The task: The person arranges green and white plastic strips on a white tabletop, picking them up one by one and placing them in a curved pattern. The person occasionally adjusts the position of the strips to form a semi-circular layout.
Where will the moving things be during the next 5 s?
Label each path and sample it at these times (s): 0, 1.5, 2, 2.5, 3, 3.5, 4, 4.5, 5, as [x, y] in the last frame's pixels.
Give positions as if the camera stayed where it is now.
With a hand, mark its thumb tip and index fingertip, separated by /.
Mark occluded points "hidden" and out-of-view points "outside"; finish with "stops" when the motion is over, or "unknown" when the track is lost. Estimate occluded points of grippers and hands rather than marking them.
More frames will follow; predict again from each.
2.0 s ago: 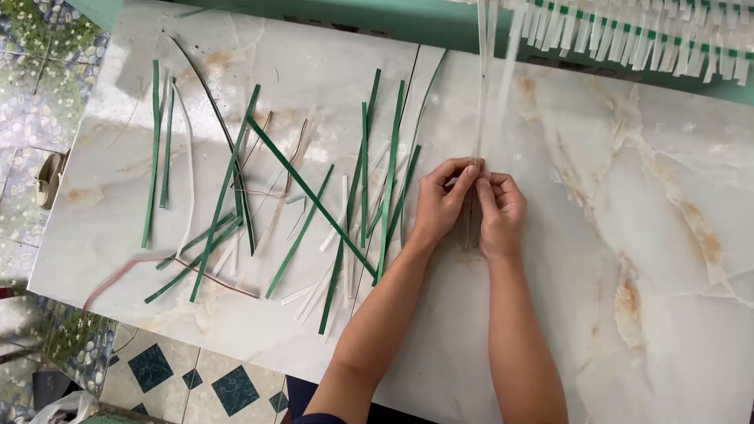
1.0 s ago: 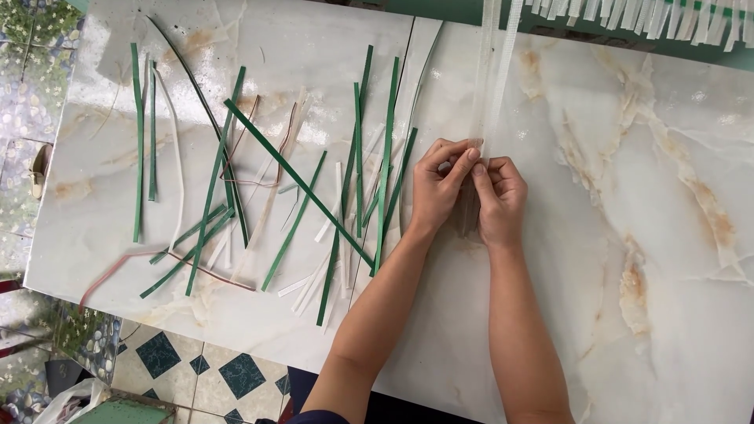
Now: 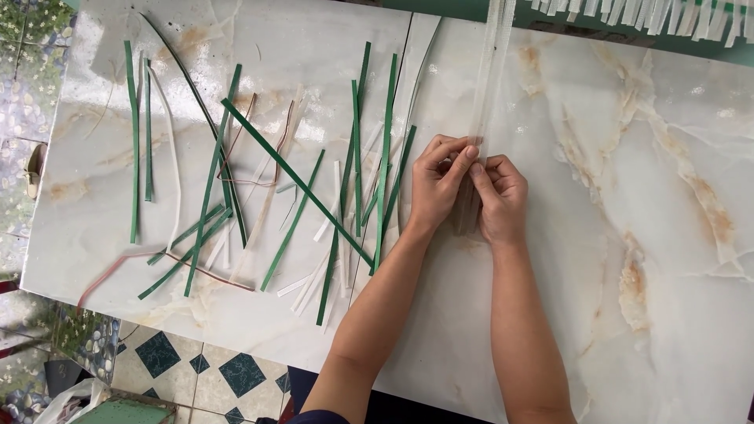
translucent white plastic strip: [482, 94] [480, 97] [466, 93] [483, 102] [476, 99] [489, 100] [469, 100] [462, 101] [495, 90]
translucent white plastic strip: [487, 100] [497, 101] [493, 102] [491, 107] [494, 104] [500, 111] [498, 110] [498, 111] [499, 102]
translucent white plastic strip: [494, 92] [513, 97] [506, 92] [495, 95] [497, 94] [500, 99] [484, 99] [502, 99] [503, 90]
left hand: [477, 147]/[477, 133] [476, 150]/[477, 139] [473, 147]/[474, 133] [483, 153]/[484, 144] [476, 149]/[477, 144] [473, 146]/[478, 142] [475, 147]/[477, 147] [473, 145]/[473, 153] [477, 152]/[482, 134]
right hand: [472, 162]/[470, 173] [482, 160]/[464, 173] [479, 161]/[461, 158] [486, 162]/[466, 164] [481, 164]/[469, 169] [480, 160]/[473, 168] [468, 163]/[466, 164] [464, 164]/[468, 167] [483, 161]/[470, 151]

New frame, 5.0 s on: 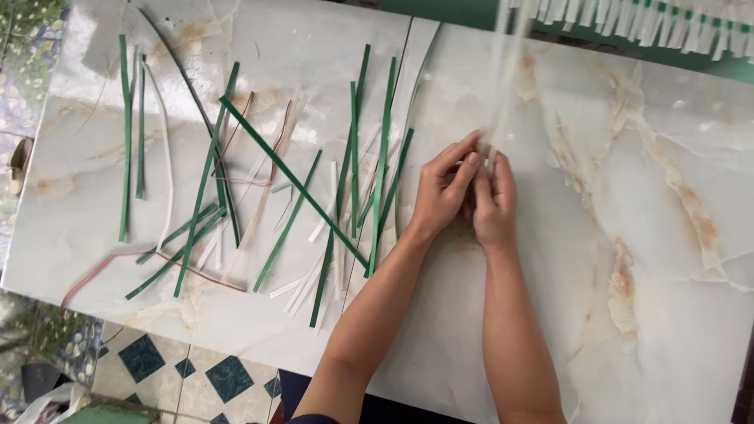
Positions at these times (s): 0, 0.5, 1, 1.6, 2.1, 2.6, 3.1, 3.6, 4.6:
translucent white plastic strip: [494, 94] [490, 101] [486, 99] [492, 102] [486, 101] [496, 100] [517, 109] [480, 88] [482, 118]
translucent white plastic strip: [497, 106] [494, 105] [497, 105] [497, 108] [491, 107] [485, 106] [471, 110] [479, 101] [555, 149]
translucent white plastic strip: [502, 94] [499, 94] [494, 99] [484, 97] [486, 97] [503, 98] [490, 95] [513, 88] [573, 136]
left hand: [475, 154]/[481, 137] [480, 152]/[494, 151] [484, 155]/[487, 155] [485, 153]/[490, 153] [478, 153]/[497, 157] [487, 153]/[494, 155] [486, 156]/[482, 161] [473, 148]/[476, 138] [474, 167]/[488, 162]
right hand: [480, 164]/[468, 154] [477, 168]/[461, 181] [481, 173]/[463, 195] [490, 166]/[471, 190] [483, 170]/[460, 187] [479, 173]/[459, 179] [477, 166]/[456, 185] [473, 164]/[471, 169] [555, 191]/[548, 188]

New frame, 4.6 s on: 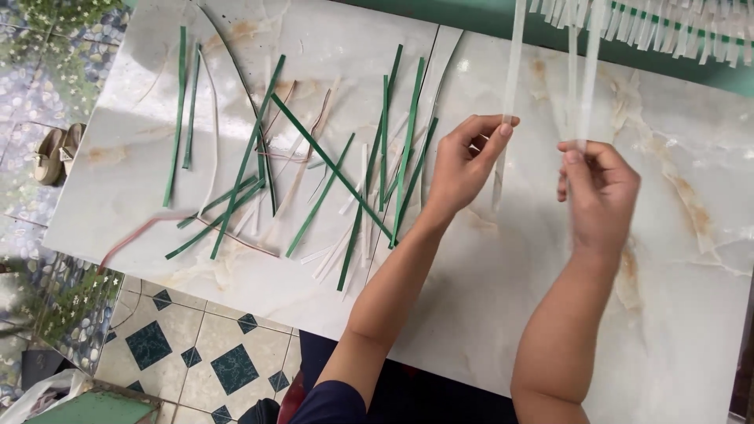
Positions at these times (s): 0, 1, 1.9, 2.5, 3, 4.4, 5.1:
translucent white plastic strip: [510, 94] [466, 180] [461, 191] [463, 183] [488, 216] [476, 214] [472, 232]
translucent white plastic strip: [574, 112] [499, 206] [536, 215] [505, 256] stops
translucent white plastic strip: [587, 106] [569, 212] [597, 195] [573, 209] [558, 207] [564, 213] [531, 231]
left hand: [507, 125]/[516, 126] [463, 245]/[458, 225] [532, 278]/[534, 249] [444, 247]/[443, 230] [452, 273]/[462, 265] [438, 273]/[446, 258] [433, 277]/[441, 269]
right hand: [571, 152]/[564, 152] [562, 258]/[574, 250] [573, 265]/[577, 250] [558, 283]/[569, 269] [584, 284]/[585, 268] [578, 267]/[587, 245] [551, 296]/[540, 272]

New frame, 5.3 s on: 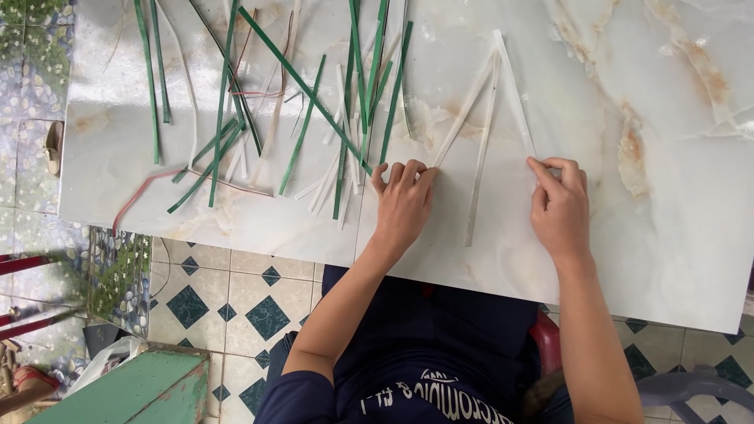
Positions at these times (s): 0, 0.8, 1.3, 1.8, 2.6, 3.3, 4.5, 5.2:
translucent white plastic strip: [521, 121] [526, 135] stops
thin curved green strip: [403, 45] [403, 45] [408, 28] [516, 79] [472, 270] [480, 237] [486, 234] [486, 234]
long green plastic strip: [316, 100] [316, 100] [316, 100] [316, 100] [316, 100] [316, 100] [323, 90] [428, 173]
left hand: [424, 185]/[433, 176] [369, 125]/[371, 138] [383, 105]/[382, 115] [369, 90]/[373, 103] [363, 252]/[382, 254] [392, 222]/[399, 216] [347, 182]/[351, 199] [434, 238]/[425, 255]
right hand: [544, 182]/[529, 161] [589, 187]/[578, 179] [592, 184]/[581, 177] [639, 202]/[632, 192] [570, 289]/[555, 281] [565, 244]/[559, 247] [470, 256]/[470, 246] [426, 221]/[431, 193]

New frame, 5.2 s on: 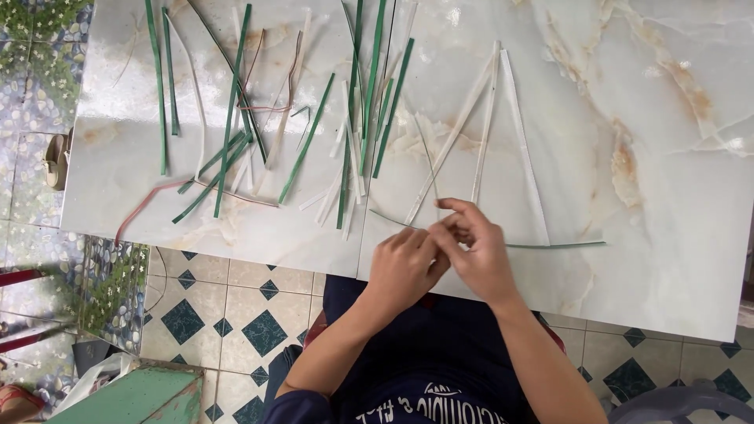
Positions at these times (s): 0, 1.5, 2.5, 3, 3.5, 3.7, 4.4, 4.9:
long green plastic strip: [434, 183] [559, 86] [537, 80] stops
bright green plastic strip: [373, 65] [419, 70] [457, 63] stops
shorter dark green strip: [394, 108] [394, 108] [394, 108] [394, 108] [394, 108] [375, 100] [379, 117] [394, 145]
long dark green strip: [351, 100] [351, 100] [351, 100] [351, 100] [351, 100] [346, 92] [337, 107] [337, 107]
medium green plastic strip: [357, 65] [357, 65] [357, 65] [357, 65] [357, 65] [342, 66] [335, 69] [335, 69]
left hand: [439, 246]/[431, 262] [406, 97]/[410, 98] [442, 81]/[443, 86] [442, 74]/[443, 81] [381, 134]/[371, 135] [349, 138]/[354, 143] [366, 138]/[369, 144] [395, 170]/[392, 179]
right hand: [432, 228]/[436, 201] [556, 127]/[561, 123] [534, 112]/[538, 106] [564, 102]/[555, 104] [620, 116]/[606, 123] stops

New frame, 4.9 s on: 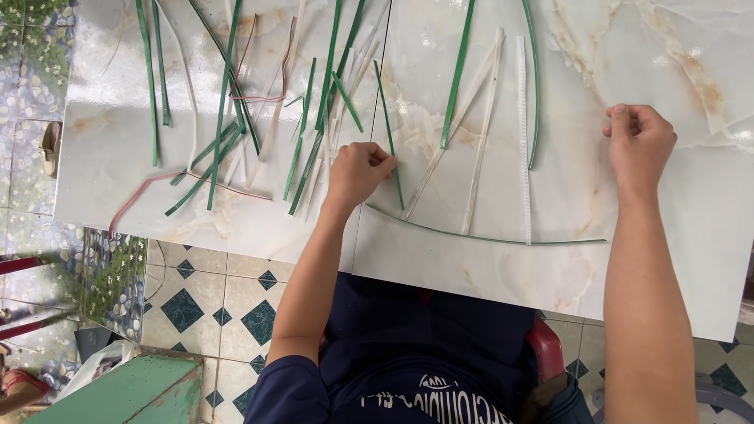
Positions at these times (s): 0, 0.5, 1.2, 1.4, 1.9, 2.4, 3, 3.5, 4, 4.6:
long dark green strip: [331, 94] [331, 94] [331, 94] [331, 94] hidden hidden hidden hidden hidden [316, 118]
left hand: [391, 161]/[389, 171] [396, 161]/[391, 170] [340, 157]/[341, 158] [339, 143]/[341, 148] [417, 37]/[419, 40] [392, 36]/[405, 42] [381, 46]/[390, 49] [356, 55]/[343, 28] [329, 37]/[339, 36] [314, 39]/[317, 30]

